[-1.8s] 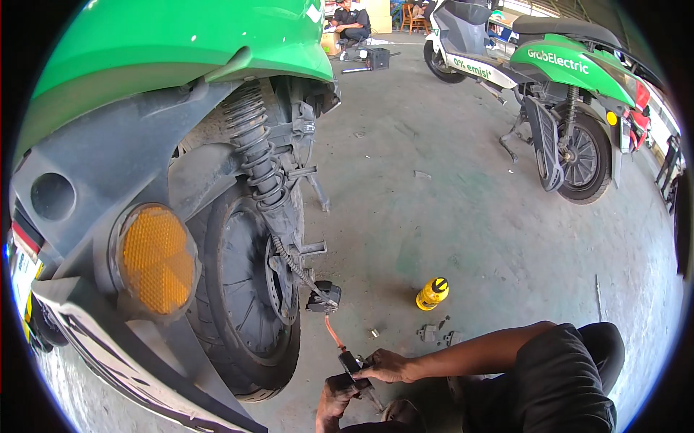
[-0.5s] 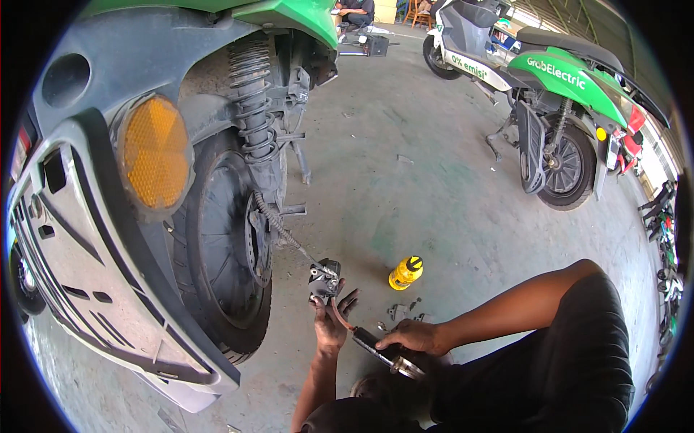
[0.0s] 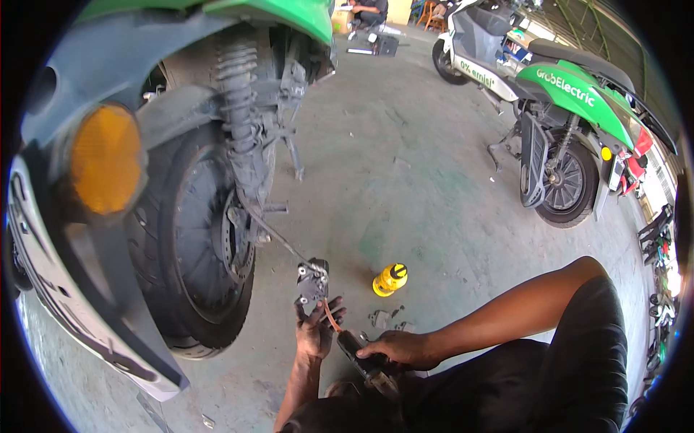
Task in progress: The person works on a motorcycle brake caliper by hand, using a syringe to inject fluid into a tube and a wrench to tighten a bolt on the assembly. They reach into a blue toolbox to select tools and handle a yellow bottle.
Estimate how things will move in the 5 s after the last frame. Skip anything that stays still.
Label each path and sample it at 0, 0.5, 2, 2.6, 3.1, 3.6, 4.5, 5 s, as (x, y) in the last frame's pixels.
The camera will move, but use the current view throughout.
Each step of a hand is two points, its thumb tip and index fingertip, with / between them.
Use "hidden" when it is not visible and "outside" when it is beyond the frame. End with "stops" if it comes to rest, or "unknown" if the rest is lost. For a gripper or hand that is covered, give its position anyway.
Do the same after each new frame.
black-taped syringe with orange tube: (358, 354) (368, 352) (360, 349) (376, 343) stops
small silver wrench: hidden (378, 335) hidden (389, 317) (345, 287) (346, 300) (349, 293) (349, 293)
left hand: (319, 301)/(309, 292) (326, 299)/(321, 289) (323, 307)/(313, 299) (330, 300)/(324, 296) (330, 299)/(323, 295) (331, 298)/(328, 293) (329, 295)/(329, 292) (330, 292)/(327, 289)
right hand: (359, 351)/(369, 367) (367, 347)/(377, 369) (360, 349)/(375, 364) (377, 318)/(370, 326) (357, 295)/(359, 292) (354, 305)/(352, 305) (349, 297)/(344, 300) (351, 300)/(345, 296)

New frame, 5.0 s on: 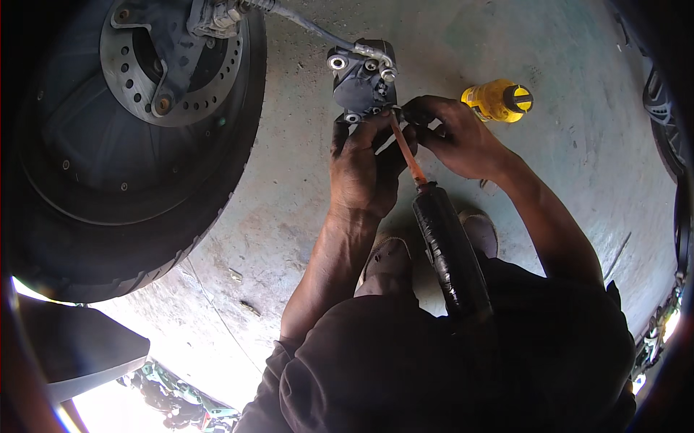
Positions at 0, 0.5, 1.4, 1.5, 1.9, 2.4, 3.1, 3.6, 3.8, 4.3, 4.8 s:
black brake caliper: (363, 81) (362, 80) (361, 75) (362, 74) (353, 65) (342, 54) (351, 38) (360, 41) (365, 40) (379, 28) (384, 6)
black-taped syringe with orange tube: (450, 251) (450, 251) (449, 241) (451, 239) (458, 204) (465, 181) (484, 163) (471, 176) (467, 177) (471, 175) (518, 151)
small silver wrench: (414, 118) (411, 118) (416, 117) (416, 117) (404, 105) (400, 89) (420, 70) (418, 79) (418, 77) (443, 58) (450, 16)
left hand: (380, 115)/(377, 106) (381, 115)/(367, 107) (380, 110)/(375, 102) (379, 107)/(381, 100) (370, 94)/(371, 88) (366, 80)/(362, 74) (381, 61)/(376, 55) (384, 67)/(379, 60) (388, 66)/(384, 60) (406, 47)/(417, 50) (425, 26)/(429, 25)
right hand: (416, 129)/(407, 119) (416, 128)/(413, 109) (464, 244)/(438, 231) (463, 239)/(441, 223) (461, 189)/(435, 189) (443, 141)/(430, 152) (471, 110)/(447, 131) (452, 143)/(434, 132) (439, 140)/(432, 139) (448, 123)/(436, 125) (501, 89)/(475, 56)

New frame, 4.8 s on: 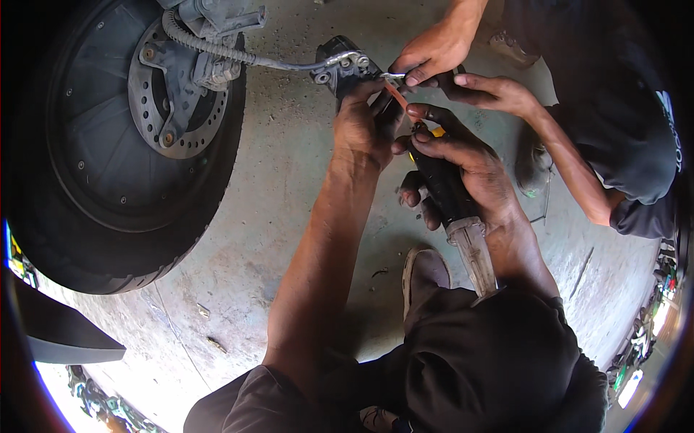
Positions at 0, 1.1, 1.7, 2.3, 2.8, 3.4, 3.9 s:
black brake caliper: (345, 67) (369, 45) (379, 53) (378, 60) (377, 65) (378, 67) hidden
black-taped syringe with orange tube: (445, 184) (492, 164) (499, 165) (492, 164) (488, 165) (489, 169) (493, 170)
small silver wrench: (396, 76) (431, 51) (448, 52) hidden hidden hidden hidden
left hand: (376, 85)/(381, 83) (403, 51)/(423, 54) (407, 105)/(382, 89) (419, 39)/(431, 35) (408, 58)/(423, 49) (412, 56)/(422, 58) (411, 35)/(422, 26)
right hand: (426, 135)/(411, 110) (479, 111)/(453, 85) (490, 115)/(463, 89) (483, 109)/(451, 89) (473, 108)/(447, 90) (468, 114)/(444, 97) (474, 117)/(451, 99)

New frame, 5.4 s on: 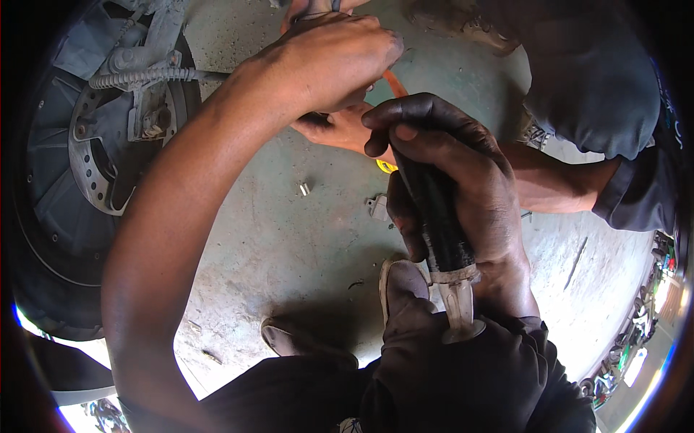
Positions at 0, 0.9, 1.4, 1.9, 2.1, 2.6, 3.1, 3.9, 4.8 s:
black brake caliper: (323, 114) (317, 113) (318, 116) (318, 119) (318, 119) (317, 123) (317, 126) (317, 128) (308, 134)
black-taped syringe with orange tube: (434, 211) (436, 202) (431, 206) (427, 212) (426, 215) (422, 218) (421, 222) (420, 225) (412, 225)
left hand: (350, 77)/(363, 62) (365, 79)/(354, 76) (365, 80)/(356, 81) (362, 92)/(355, 84) (359, 89)/(354, 82) (351, 99)/(345, 90) (355, 95)/(351, 86) (358, 96)/(356, 88) (346, 96)/(349, 90)
right hand: (411, 129)/(377, 124) (420, 127)/(391, 133) (411, 131)/(387, 141) (408, 139)/(387, 150) (406, 143)/(385, 155) (401, 150)/(382, 164) (401, 157)/(382, 170) (400, 165)/(383, 173) (393, 172)/(376, 177)

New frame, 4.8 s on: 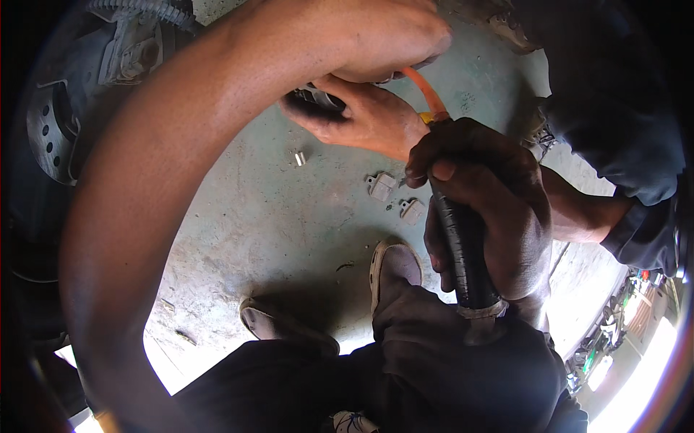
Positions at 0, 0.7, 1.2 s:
black brake caliper: (322, 97) (307, 76) (317, 85)
black-taped syringe with orange tube: (464, 233) (442, 193) (398, 191)
left hand: (376, 60)/(380, 54) (375, 44)/(389, 46) (356, 29)/(392, 28)
right hand: (451, 166)/(425, 167) (422, 127)/(396, 124) (378, 184)/(368, 164)

